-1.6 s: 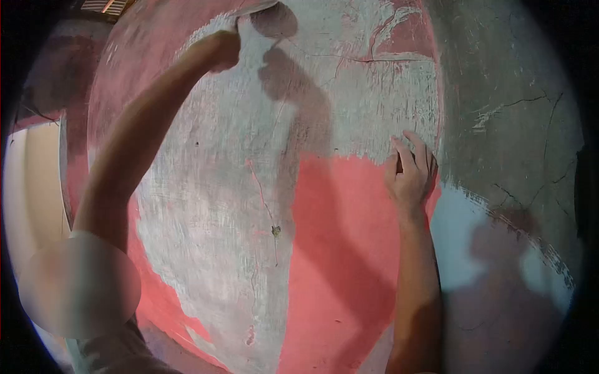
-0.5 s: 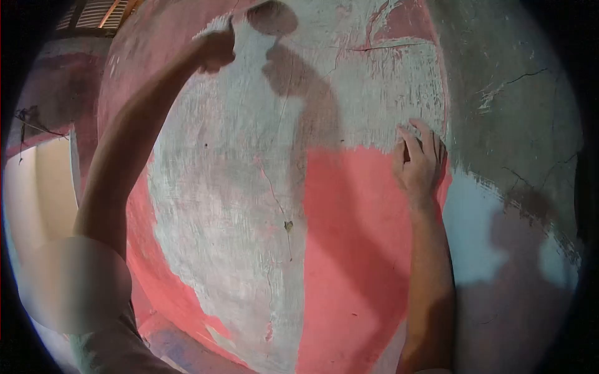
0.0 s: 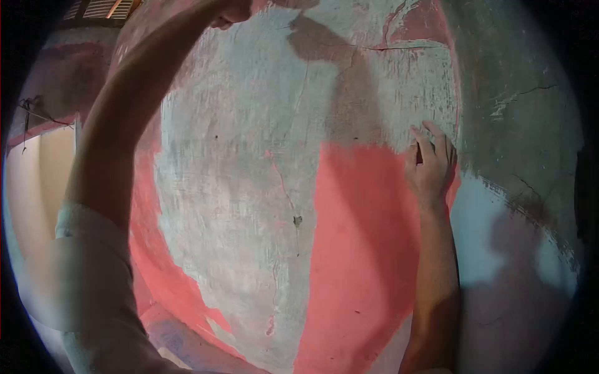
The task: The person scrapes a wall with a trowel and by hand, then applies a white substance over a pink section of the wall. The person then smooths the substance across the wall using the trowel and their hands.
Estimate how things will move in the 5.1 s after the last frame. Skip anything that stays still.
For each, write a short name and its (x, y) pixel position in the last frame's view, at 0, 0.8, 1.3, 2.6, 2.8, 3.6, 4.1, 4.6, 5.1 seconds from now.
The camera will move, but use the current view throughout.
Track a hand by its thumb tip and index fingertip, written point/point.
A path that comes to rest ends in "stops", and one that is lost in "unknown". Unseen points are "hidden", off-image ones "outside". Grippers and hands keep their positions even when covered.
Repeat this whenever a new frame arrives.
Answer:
metal trowel with oval blade: (251, 5) (247, 5) outside (248, 11) outside (247, 2) (242, 9) outside outside
left hand: (244, 12)/(236, 19) (243, 12)/(242, 17) (256, 6)/(240, 16) (246, 29)/(233, 41) (251, 5)/(241, 15) (251, 12)/(245, 26) (243, 24)/(240, 38) (252, 7)/(247, 18) (249, 2)/(253, 6)

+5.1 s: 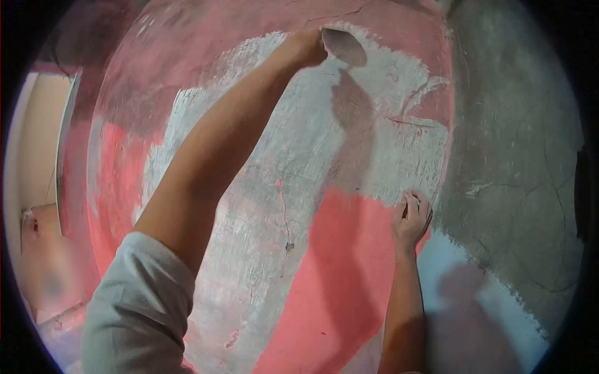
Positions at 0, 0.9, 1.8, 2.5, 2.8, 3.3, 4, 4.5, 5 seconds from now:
metal trowel with oval blade: (327, 28) (306, 63) (298, 48) (300, 33) (301, 32) (302, 32) (305, 32) (307, 35) (316, 48)
left hand: (318, 44)/(315, 46) (289, 88)/(284, 91) (288, 63)/(282, 66) (289, 48)/(278, 52) (300, 39)/(290, 46) (297, 40)/(281, 46) (288, 54)/(280, 54) (293, 46)/(281, 53) (313, 80)/(306, 89)

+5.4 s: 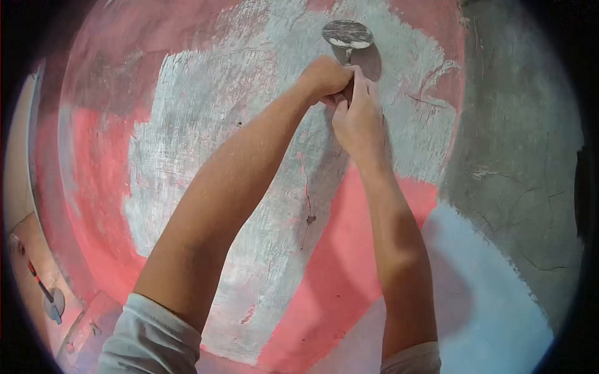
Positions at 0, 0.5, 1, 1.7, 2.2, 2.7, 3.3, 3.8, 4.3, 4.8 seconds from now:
metal trowel with oval blade: (347, 39) (344, 15) (334, 5) (323, 4) (321, 21) (293, 18) outside (327, 3) (325, 17) (321, 19)
left hand: (354, 69)/(347, 88) (229, 112)/(234, 93) (202, 125)/(207, 100) (198, 127)/(202, 103) stops
right hand: (341, 97)/(361, 71) (352, 47)/(357, 42) (338, 38)/(350, 41) (333, 31)/(344, 44) (326, 50)/(341, 54) (304, 45)/(314, 57) (334, 17)/(342, 28) (341, 45)/(351, 44) (346, 63)/(353, 55) (340, 56)/(347, 51)

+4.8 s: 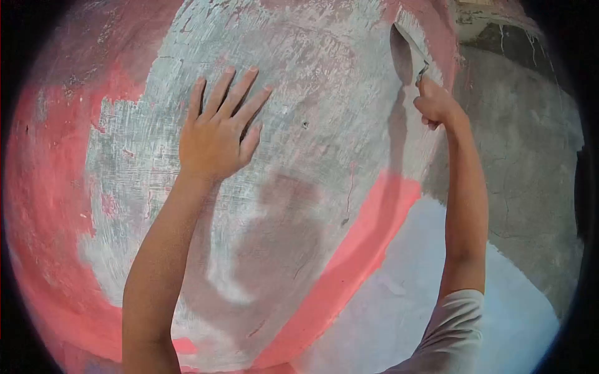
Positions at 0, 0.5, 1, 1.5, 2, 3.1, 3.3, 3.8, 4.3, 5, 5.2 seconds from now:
metal trowel with oval blade: (414, 47) (420, 31) (420, 27) (419, 37) (414, 50) (412, 31) (405, 53) (413, 37) (420, 32) (418, 59) (429, 53)
right hand: (424, 92)/(419, 84) (433, 78)/(429, 71) (428, 75)/(425, 73) (436, 88)/(427, 75) (422, 107)/(420, 88) (410, 78)/(410, 85) (405, 102)/(407, 102) (406, 87)/(408, 92) (412, 74)/(413, 80) (415, 100)/(414, 94) (414, 82)/(415, 86)

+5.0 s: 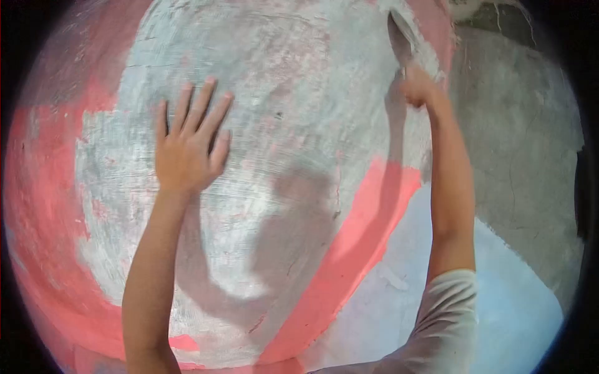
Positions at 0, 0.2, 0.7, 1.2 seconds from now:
metal trowel with oval blade: (404, 37) (416, 30) (389, 198) (369, 316)
left hand: (221, 131)/(227, 91) (220, 131)/(228, 93) (237, 133)/(244, 95) (372, 74)/(376, 48)
right hand: (404, 82)/(404, 75) (402, 62)/(403, 66) (394, 244)/(400, 223) (370, 341)/(370, 334)

